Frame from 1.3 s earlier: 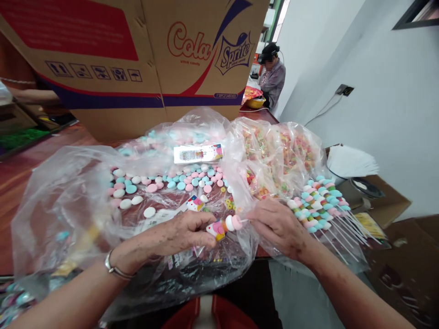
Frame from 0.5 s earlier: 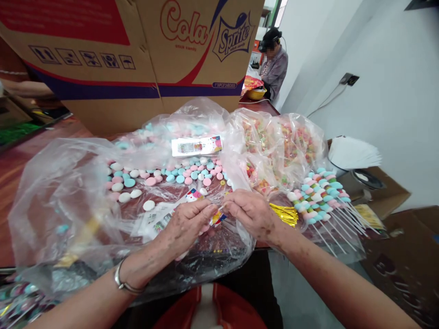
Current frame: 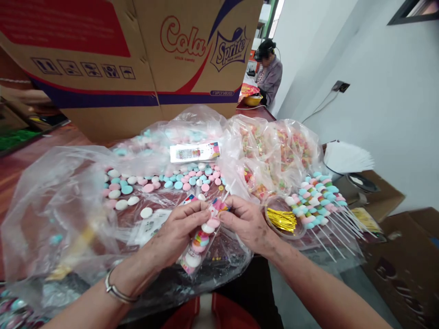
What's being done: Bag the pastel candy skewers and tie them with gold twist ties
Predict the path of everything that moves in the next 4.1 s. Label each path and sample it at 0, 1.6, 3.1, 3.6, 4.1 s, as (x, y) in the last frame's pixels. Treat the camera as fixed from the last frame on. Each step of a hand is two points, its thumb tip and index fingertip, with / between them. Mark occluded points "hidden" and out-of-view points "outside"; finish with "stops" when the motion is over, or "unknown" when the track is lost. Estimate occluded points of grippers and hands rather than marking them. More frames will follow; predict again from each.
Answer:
pastel candy skewer: (202, 239) (205, 222) (207, 235) (212, 240) (223, 241)
printed clear candy bag: (201, 241) (205, 222) (206, 237) (211, 241) (222, 242)
left hand: (214, 211)/(211, 219) (220, 222)/(217, 227) (226, 220)/(219, 227) (231, 220)/(226, 229) (240, 219)/(234, 226)
right hand: (216, 216)/(216, 215) (281, 206)/(277, 209) (288, 208)/(284, 210) (283, 204)/(280, 208) (259, 207)/(254, 213)

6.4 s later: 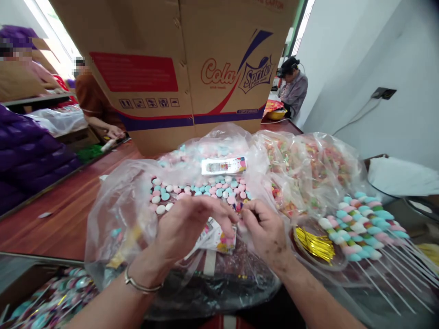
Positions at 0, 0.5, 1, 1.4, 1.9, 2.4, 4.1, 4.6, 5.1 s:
pastel candy skewer: (237, 208) (128, 211) hidden hidden hidden hidden hidden hidden hidden
printed clear candy bag: (237, 208) (128, 211) hidden hidden hidden hidden hidden hidden hidden
printed clear candy bag: hidden (201, 232) (201, 232) (209, 223) (229, 228) (255, 234) (236, 234) (237, 237) (233, 235)
pastel candy skewer: hidden hidden hidden hidden hidden hidden (291, 243) (284, 241) (282, 241)
left hand: (204, 189)/(229, 203) (161, 223)/(153, 217) unknown
right hand: (244, 213)/(240, 222) (224, 239)/(221, 249) (239, 249)/(238, 260) (245, 260)/(246, 271) (249, 227)/(242, 221) (278, 233)/(277, 250) (345, 266)/(331, 264) (329, 256)/(320, 259) (327, 253)/(321, 258)

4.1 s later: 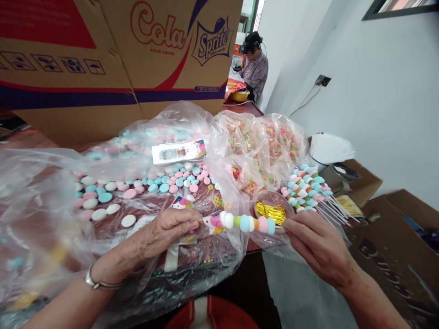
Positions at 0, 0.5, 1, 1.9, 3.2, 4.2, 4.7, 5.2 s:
printed clear candy bag: (189, 230) (191, 232) (187, 231) (179, 231) (174, 272) (168, 274) (169, 283) outside
pastel candy skewer: (248, 223) (242, 223) (240, 224) (234, 224) (219, 241) (212, 247) (207, 255) (220, 271)
right hand: (290, 233)/(280, 233) (278, 227)/(272, 231) (277, 225)/(272, 231) (273, 224)/(267, 228) (255, 225)/(253, 234) (246, 235)/(255, 247) (242, 245)/(252, 257) (257, 247)/(261, 259)

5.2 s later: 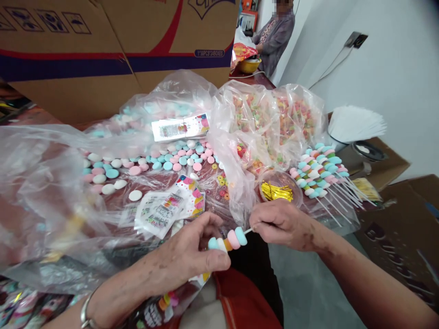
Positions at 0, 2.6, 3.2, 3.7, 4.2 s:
printed clear candy bag: (171, 298) (170, 240) (178, 236) (172, 243) (179, 245)
pastel candy skewer: (219, 244) (200, 235) (197, 233) (190, 235) (188, 239)
left hand: (235, 264)/(228, 233) (179, 255)/(185, 243) (171, 234)/(192, 226) (187, 282)/(191, 250) (205, 268)/(204, 240)
right hand: (258, 224)/(261, 236) (240, 240)/(232, 236) (233, 233)/(238, 248) (229, 229)/(223, 223) (213, 228)/(217, 234)

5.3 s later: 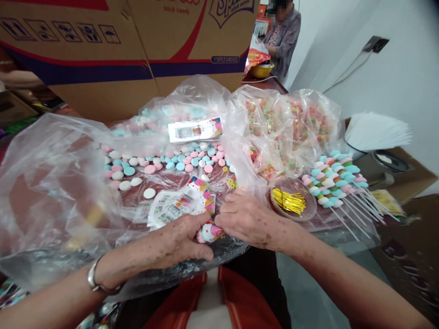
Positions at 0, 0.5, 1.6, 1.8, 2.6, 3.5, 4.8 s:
printed clear candy bag: (199, 238) (191, 240) (192, 264) (189, 252) (212, 229) (200, 230) (205, 230)
pastel candy skewer: (203, 235) (193, 237) (194, 260) (191, 248) (214, 228) (203, 227) (206, 229)
left hand: (214, 255)/(213, 239) (212, 198)/(211, 224) (215, 224)/(220, 233) (215, 220)/(221, 242) unknown
right hand: (219, 226)/(228, 232) (222, 196)/(220, 203) (215, 223)/(211, 220) (220, 217)/(216, 226) (224, 232)/(231, 239) (291, 184)/(284, 182) (225, 219)/(225, 215)

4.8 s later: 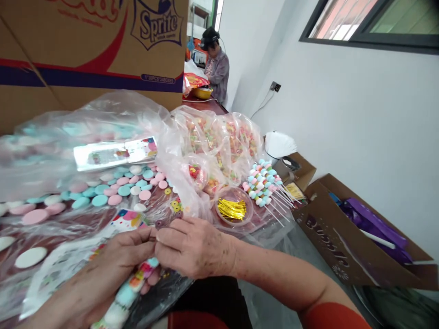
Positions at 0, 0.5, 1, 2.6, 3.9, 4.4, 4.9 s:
printed clear candy bag: (132, 289) (130, 308) hidden hidden hidden hidden hidden
pastel candy skewer: (134, 286) (132, 306) hidden hidden hidden hidden hidden
printed clear candy bag: hidden hidden hidden (87, 277) (119, 277) (124, 267) (128, 258)
left hand: (168, 251)/(166, 249) (166, 285)/(167, 290) (152, 236)/(158, 230) (77, 263)/(66, 261) (136, 248)/(118, 278) unknown
right hand: (160, 261)/(163, 255) (162, 278)/(167, 273) (164, 227)/(163, 226) outside (161, 232)/(168, 247) (230, 202)/(227, 202) (279, 214)/(276, 215)

